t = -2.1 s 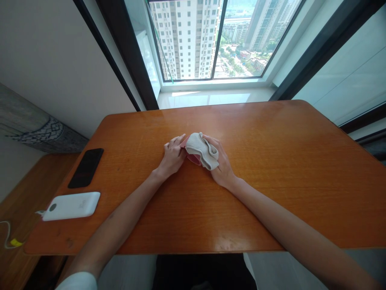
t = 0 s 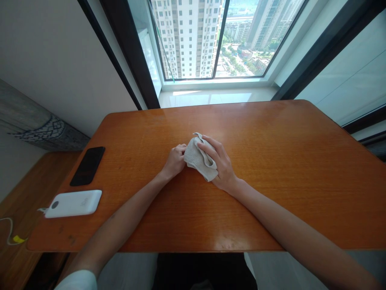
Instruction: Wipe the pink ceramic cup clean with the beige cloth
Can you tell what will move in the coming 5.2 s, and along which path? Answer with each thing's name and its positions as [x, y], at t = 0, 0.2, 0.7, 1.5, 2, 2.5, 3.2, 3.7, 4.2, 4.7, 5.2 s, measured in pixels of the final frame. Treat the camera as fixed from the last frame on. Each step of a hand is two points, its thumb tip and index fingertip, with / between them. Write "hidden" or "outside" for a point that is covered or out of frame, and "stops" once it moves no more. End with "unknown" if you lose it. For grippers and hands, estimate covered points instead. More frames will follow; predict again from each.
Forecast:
left hand: [193, 152]/[190, 159] [193, 151]/[194, 151] [198, 155]/[196, 135] [193, 151]/[197, 144] [193, 149]/[196, 145] [190, 146]/[191, 132] [192, 147]/[193, 142] [193, 148]/[192, 155] [191, 149]/[194, 147] [193, 149]/[191, 155] [193, 148]/[192, 148]

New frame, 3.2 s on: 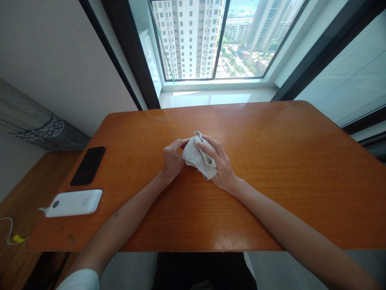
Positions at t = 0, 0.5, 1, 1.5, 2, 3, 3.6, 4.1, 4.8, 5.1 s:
left hand: [192, 148]/[193, 142] [193, 148]/[192, 155] [191, 149]/[194, 147] [193, 149]/[191, 155] [193, 148]/[193, 148] [192, 152]/[195, 150] [195, 150]/[192, 156] [194, 151]/[194, 150] [195, 149]/[193, 152] [193, 149]/[192, 153]
right hand: [199, 165]/[199, 144] [199, 167]/[199, 145] [200, 165]/[199, 145] [198, 168]/[198, 147] [197, 169]/[197, 148] [197, 169]/[197, 149] [197, 169]/[195, 151] stops

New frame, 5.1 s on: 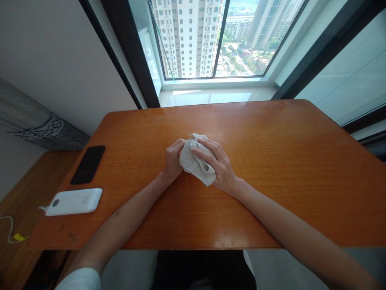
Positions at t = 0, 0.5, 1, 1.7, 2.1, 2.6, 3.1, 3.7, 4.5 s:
black smartphone: [88, 164] [88, 164] [88, 164] [88, 164] [89, 163] [117, 175] [141, 202] [90, 164] [86, 165]
left hand: [193, 147]/[192, 152] [193, 149]/[190, 157] [192, 147]/[191, 150] [154, 150]/[146, 135] [103, 164]/[76, 159] [133, 183]/[96, 165] [153, 211]/[117, 203] [99, 163]/[78, 158] [195, 148]/[196, 145]

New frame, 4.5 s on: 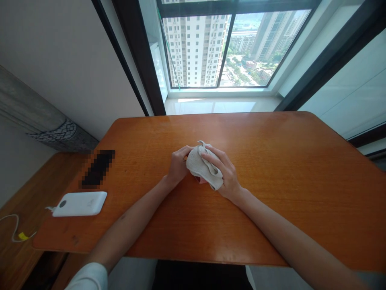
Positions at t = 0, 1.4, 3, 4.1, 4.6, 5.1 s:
left hand: [199, 156]/[200, 154] [200, 158]/[196, 165] [203, 160]/[198, 165] unknown
right hand: [202, 176]/[204, 155] [204, 179]/[195, 164] stops

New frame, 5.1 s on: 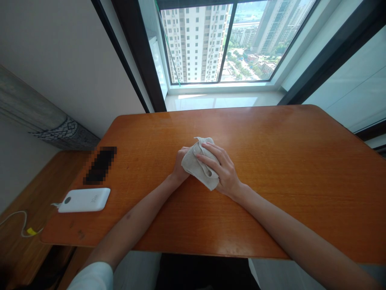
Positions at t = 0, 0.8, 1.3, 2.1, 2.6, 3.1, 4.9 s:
left hand: [202, 156]/[193, 163] [200, 154]/[200, 154] [200, 153]/[195, 161] [201, 154]/[198, 160] [201, 155]/[198, 158] [203, 156]/[202, 153] [202, 158]/[202, 153]

